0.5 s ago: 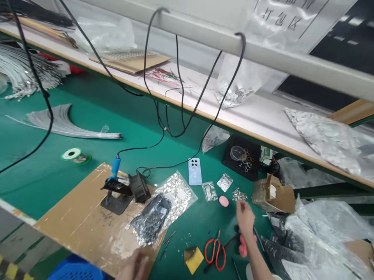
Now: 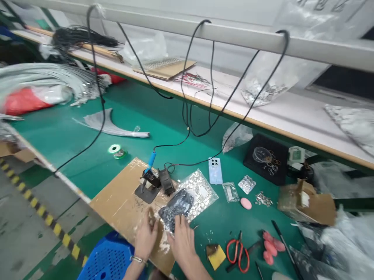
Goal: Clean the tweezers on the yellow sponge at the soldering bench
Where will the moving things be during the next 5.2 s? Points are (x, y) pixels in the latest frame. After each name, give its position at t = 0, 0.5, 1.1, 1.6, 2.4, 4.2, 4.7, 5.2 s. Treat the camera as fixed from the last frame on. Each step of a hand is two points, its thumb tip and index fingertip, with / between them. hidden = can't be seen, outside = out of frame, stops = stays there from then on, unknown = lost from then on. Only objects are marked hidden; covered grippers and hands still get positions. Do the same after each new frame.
dark anti-static bag: (176, 210) (175, 205) (177, 208) (177, 207) (194, 208) (200, 205) stops
pile of small white parts: (164, 246) (164, 246) (164, 246) (164, 246) (164, 246) hidden hidden (143, 260)
left hand: (155, 219)/(150, 211) (162, 215)/(162, 212) (161, 215)/(160, 213) (161, 218)/(161, 217) (174, 218)/(173, 225) (154, 238)/(154, 259) unknown
right hand: (172, 233)/(174, 217) (165, 233)/(172, 220) (169, 226)/(171, 220) (176, 221)/(174, 218) (210, 214)/(212, 223) (146, 251)/(144, 232) (134, 278)/(132, 255) outside/(141, 269)

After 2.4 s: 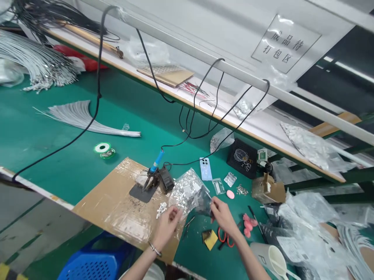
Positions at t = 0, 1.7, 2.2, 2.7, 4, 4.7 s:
dark anti-static bag: (196, 201) (199, 199) (199, 199) (199, 199) (210, 203) (220, 202)
pile of small white parts: (162, 209) hidden hidden (143, 258) (203, 205) hidden
left hand: (181, 210)/(179, 217) (154, 235)/(156, 255) unknown
right hand: (211, 203)/(214, 209) (149, 247)/(145, 231) (138, 275)/(134, 254) outside/(147, 264) (212, 209)/(209, 211) (229, 204)/(229, 210)

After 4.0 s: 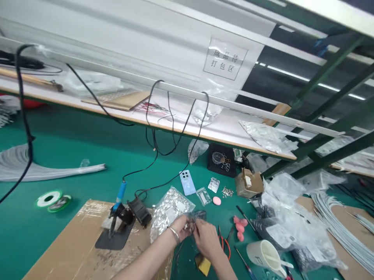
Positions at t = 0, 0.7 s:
dark anti-static bag: (196, 220) (205, 216)
left hand: (192, 213)/(193, 217) (173, 226)/(175, 230)
right hand: (198, 228)/(195, 231) (214, 216)/(215, 222)

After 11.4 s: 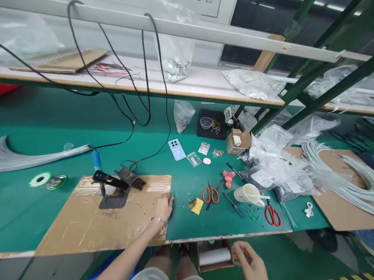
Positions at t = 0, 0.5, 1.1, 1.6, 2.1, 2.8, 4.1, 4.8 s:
yellow sponge: (196, 205) (196, 206) (194, 211) (195, 210) (189, 220) (183, 222) (176, 213) (185, 204)
red-handled scissors: (210, 194) (210, 194) (210, 194) (210, 194) (210, 194) (210, 194) (215, 198) (180, 214)
dark metal tweezers: (172, 200) (172, 209) (172, 208) (169, 211) (176, 216) (172, 214) (167, 205) (171, 191)
left hand: (172, 199)/(169, 201) (171, 214)/(170, 213) (172, 216)/(172, 213) (172, 213)/(172, 213) (180, 207)/(181, 215) (180, 214)/(172, 221) (177, 206)/(173, 215) (187, 197)/(181, 202)
right hand: (228, 238)/(226, 242) (199, 207)/(199, 199) (197, 210)/(192, 208) (193, 204)/(193, 207) (188, 214)/(187, 214) (186, 206)/(182, 210) (215, 202)/(217, 199) (196, 205)/(192, 202)

